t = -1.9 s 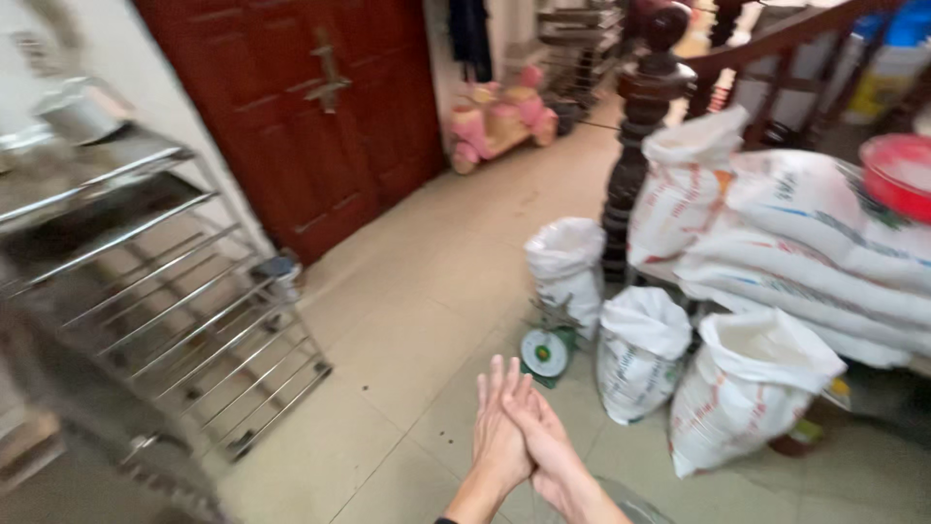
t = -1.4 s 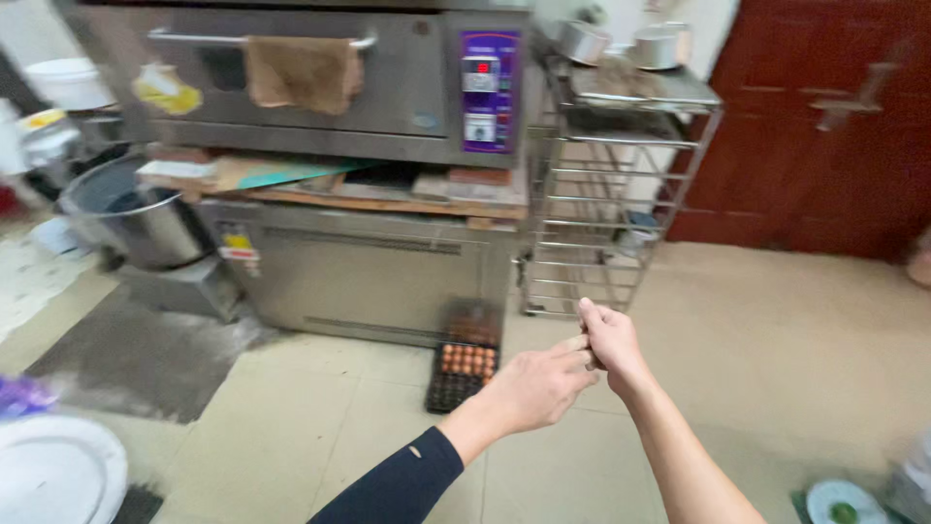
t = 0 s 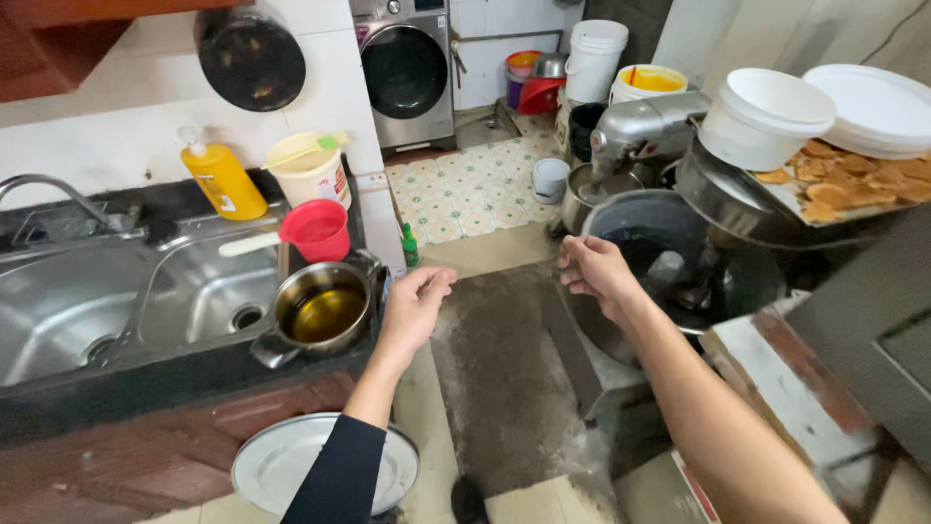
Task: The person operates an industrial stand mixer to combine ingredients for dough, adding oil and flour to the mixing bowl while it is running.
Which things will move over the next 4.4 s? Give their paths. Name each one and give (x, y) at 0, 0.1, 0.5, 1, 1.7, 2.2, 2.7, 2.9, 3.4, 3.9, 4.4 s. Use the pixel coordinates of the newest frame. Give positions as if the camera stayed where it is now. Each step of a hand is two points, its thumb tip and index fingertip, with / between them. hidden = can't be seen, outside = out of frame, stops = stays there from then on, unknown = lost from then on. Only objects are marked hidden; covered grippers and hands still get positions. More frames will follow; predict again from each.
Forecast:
left hand: (447, 275)/(452, 274) (454, 226)/(460, 227) (488, 81)/(493, 87) (517, 3)/(521, 10) (600, 14)/(600, 22) (590, 61)/(590, 68) (590, 142)/(588, 145) (599, 148)/(597, 153) stops
right hand: (569, 239)/(564, 253) (559, 190)/(556, 201) (566, 70)/(565, 76) (590, 9)/(588, 14) (654, 7)/(650, 12) (641, 86)/(637, 87) (618, 196)/(615, 205) (625, 207)/(622, 217) (621, 204)/(618, 212) stops

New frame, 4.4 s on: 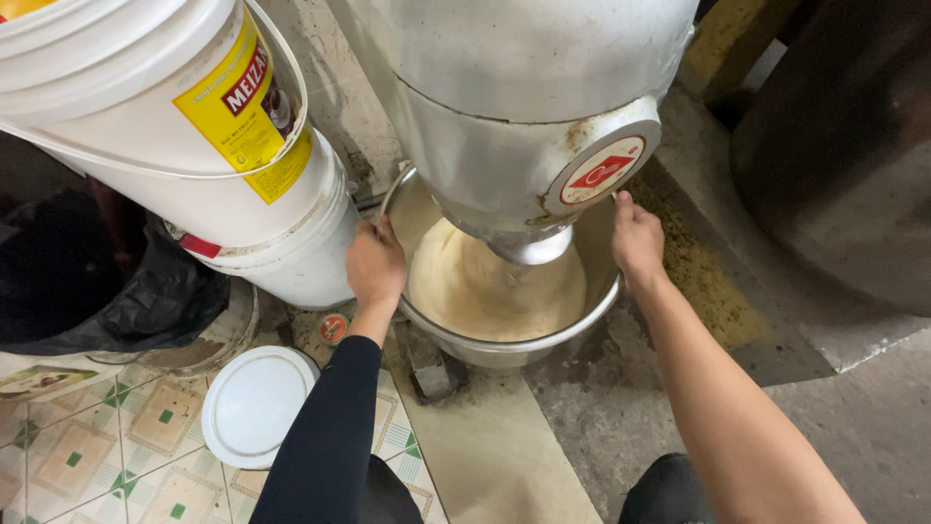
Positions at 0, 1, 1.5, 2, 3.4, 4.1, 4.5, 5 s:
left hand: (384, 217)/(380, 235) (384, 215)/(381, 234) (383, 217)/(379, 235) (381, 220)/(376, 237) outside outside outside outside
right hand: (624, 191)/(613, 206) (623, 191)/(608, 209) (621, 193)/(610, 211) (616, 192)/(603, 214) outside outside outside outside/(788, 14)

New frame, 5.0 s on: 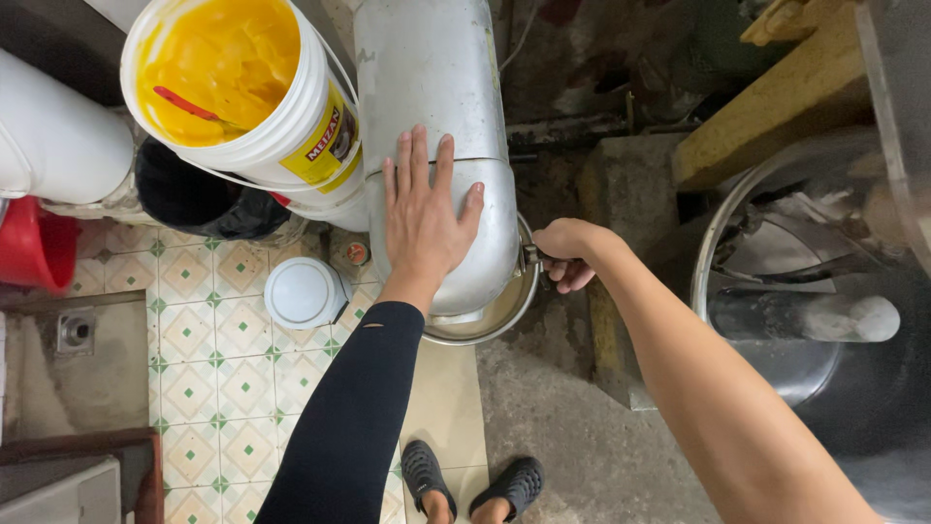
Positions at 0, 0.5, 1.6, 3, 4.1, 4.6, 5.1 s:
black-handled mixer lever: (550, 261) (549, 261) (513, 189) stops
left hand: (476, 189)/(446, 138) (478, 187)/(443, 135) (478, 188)/(445, 136) outside outside outside (729, 369)/(717, 326)
right hand: (540, 238)/(551, 269) (546, 256)/(549, 269) (539, 191)/(535, 192) outside outside outside outside

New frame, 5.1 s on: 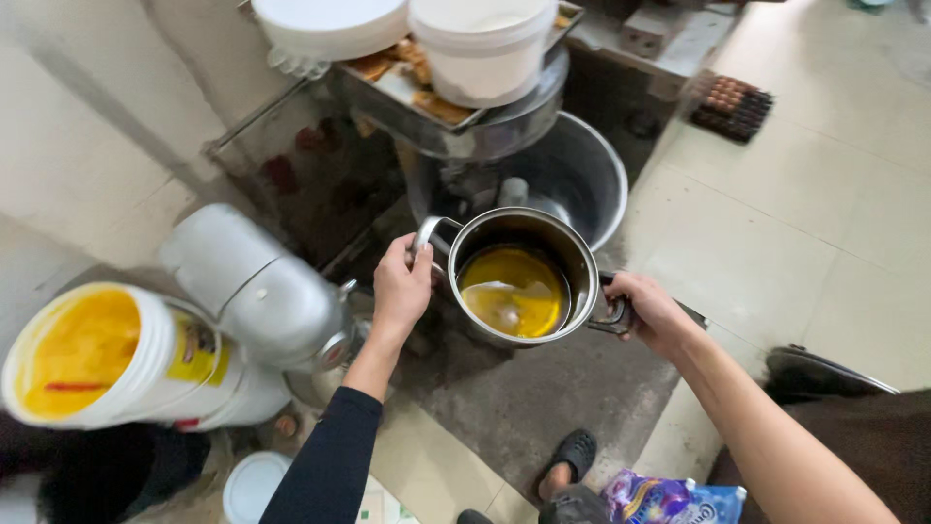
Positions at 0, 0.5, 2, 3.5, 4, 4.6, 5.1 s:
two-handled steel pot of oil: (521, 277) (281, 374) (314, 390) stops
left hand: (428, 245)/(421, 235) (213, 398)/(198, 397) (277, 417)/(279, 419) (277, 413)/(282, 418) stops
right hand: (610, 286)/(610, 295) (378, 330)/(377, 337) (370, 361)/(377, 365) (377, 365)/(385, 369) stops

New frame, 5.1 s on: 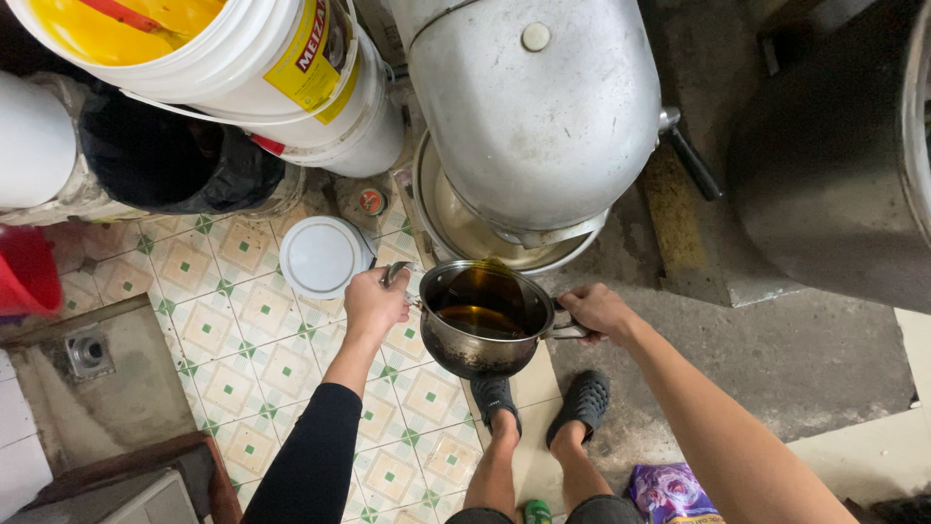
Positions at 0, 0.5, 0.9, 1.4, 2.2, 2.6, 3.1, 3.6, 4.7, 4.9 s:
two-handled steel pot of oil: (483, 317) (483, 317) (475, 316) (464, 320) (645, 435) outside outside outside hidden hidden
left hand: (407, 271)/(406, 274) (407, 269)/(407, 276) (399, 275)/(398, 280) (387, 282)/(381, 268) (795, 394)/(785, 441) outside outside outside unknown
right hand: (562, 296)/(560, 308) (562, 295)/(561, 307) (556, 301)/(555, 314) (537, 353)/(536, 342) (742, 503)/(733, 486) outside outside outside unknown

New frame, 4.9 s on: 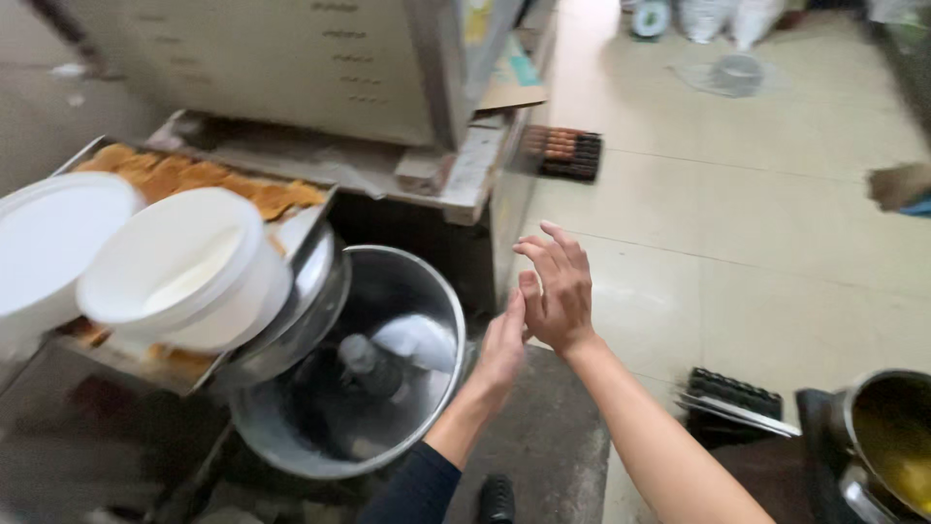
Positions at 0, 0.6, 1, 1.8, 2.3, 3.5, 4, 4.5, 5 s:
white plastic tub of flour: (186, 272) (116, 244) (76, 245) outside outside outside outside outside outside
left hand: (516, 293)/(544, 286) (61, 397)/(79, 373) (25, 382)/(49, 358) outside outside outside outside outside outside
right hand: (528, 267)/(521, 246) (202, 187)/(243, 206) (221, 221)/(236, 229) (159, 473)/(180, 481) outside outside outside outside outside

